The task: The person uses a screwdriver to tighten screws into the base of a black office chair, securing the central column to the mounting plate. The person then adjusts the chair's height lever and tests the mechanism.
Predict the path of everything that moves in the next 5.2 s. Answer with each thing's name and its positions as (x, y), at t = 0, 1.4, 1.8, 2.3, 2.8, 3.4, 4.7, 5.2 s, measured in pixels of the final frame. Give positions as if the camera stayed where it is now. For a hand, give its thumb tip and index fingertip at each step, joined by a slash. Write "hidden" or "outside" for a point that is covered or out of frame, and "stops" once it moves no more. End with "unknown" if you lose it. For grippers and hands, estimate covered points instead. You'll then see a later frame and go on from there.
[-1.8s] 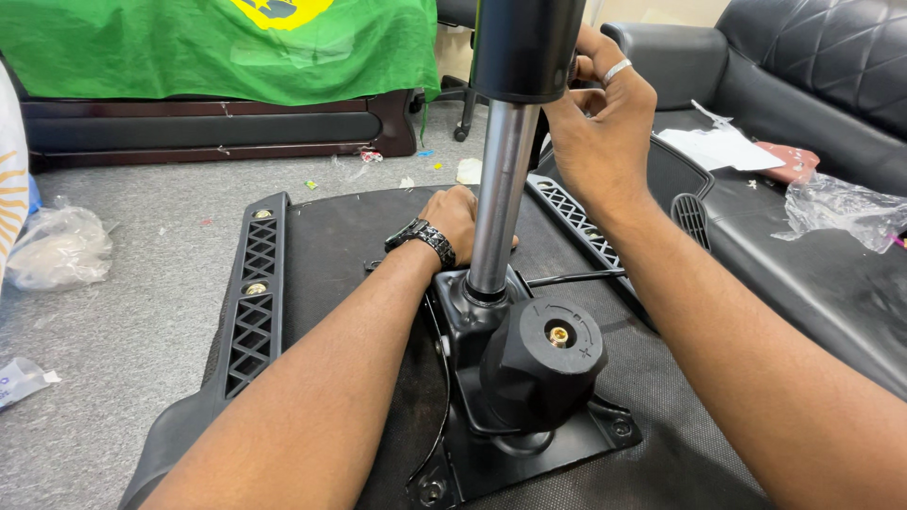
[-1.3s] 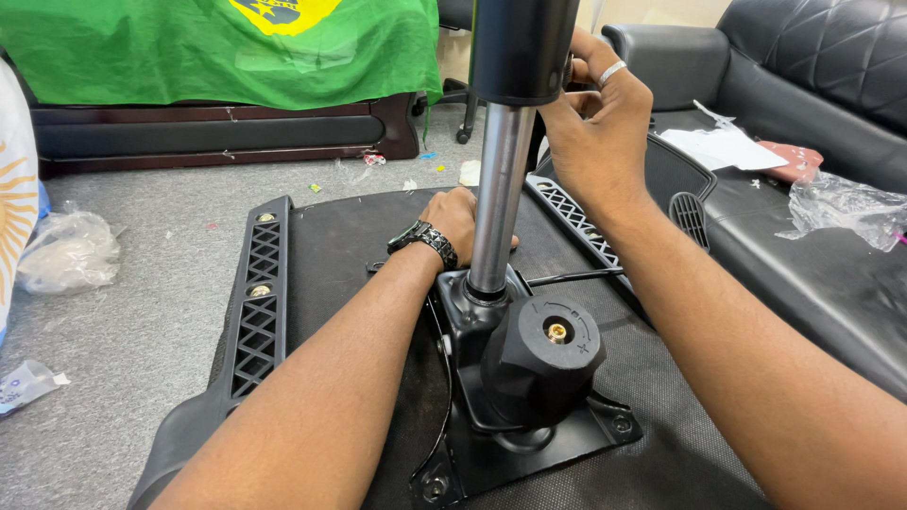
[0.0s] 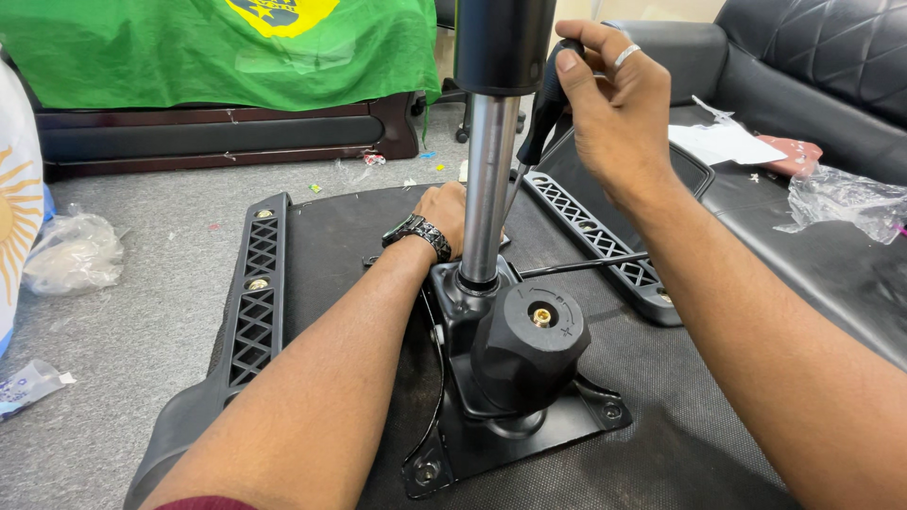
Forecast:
black-handled screwdriver: (534, 143) hidden (528, 116) (528, 126) (526, 131) (524, 127) (526, 135) (527, 137)
left hand: (499, 234)/(476, 217) (499, 233)/(470, 233) (497, 233)/(472, 232) (494, 230)/(466, 232) (502, 236)/(473, 227) (501, 244)/(474, 232) stops
right hand: (561, 58)/(559, 32) (507, 54)/(505, 38) (515, 54)/(511, 37) (527, 55)/(525, 27) (519, 60)/(529, 22) (523, 54)/(527, 23) (534, 54)/(534, 31) (537, 53)/(537, 32)

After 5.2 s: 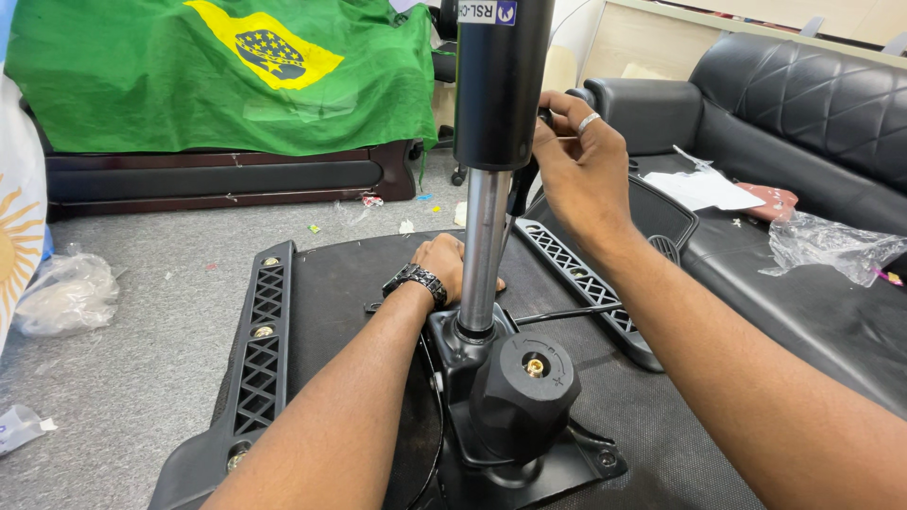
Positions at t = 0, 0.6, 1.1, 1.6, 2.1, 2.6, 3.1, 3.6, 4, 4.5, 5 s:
right hand: (529, 121)/(528, 102) (540, 131)/(545, 97) (534, 128)/(532, 95) (529, 125)/(528, 96) (529, 126)/(529, 93) (528, 124)/(528, 94) (523, 124)/(526, 97) (528, 121)/(523, 94) (536, 122)/(532, 95) (526, 126)/(528, 96) (515, 135)/(532, 88)

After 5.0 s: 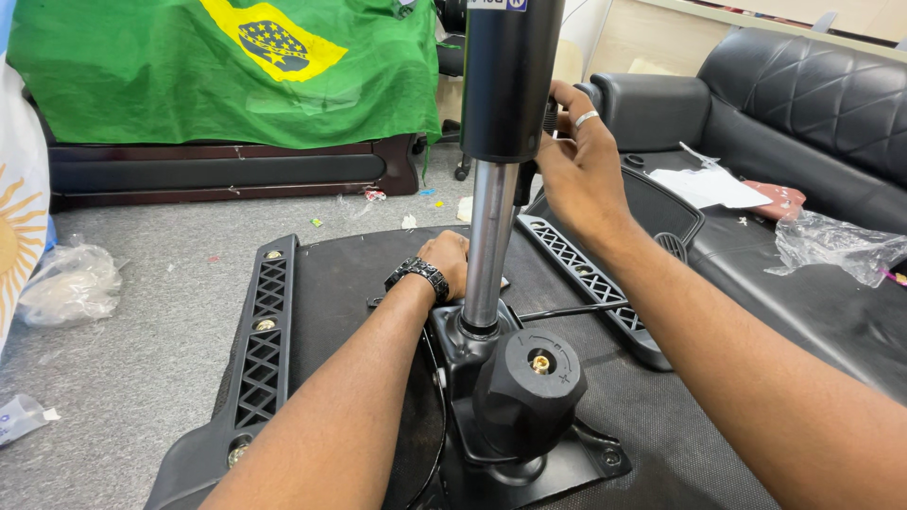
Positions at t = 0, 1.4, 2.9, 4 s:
black-handled screwdriver: (523, 188) (530, 207) (524, 259) (547, 254)
left hand: (501, 290)/(475, 278) (494, 271)/(479, 259) (497, 262)/(475, 259) (187, 368)/(161, 349)
right hand: (521, 131)/(539, 83) (529, 229)/(540, 197) (508, 279)/(522, 263) (527, 271)/(550, 277)

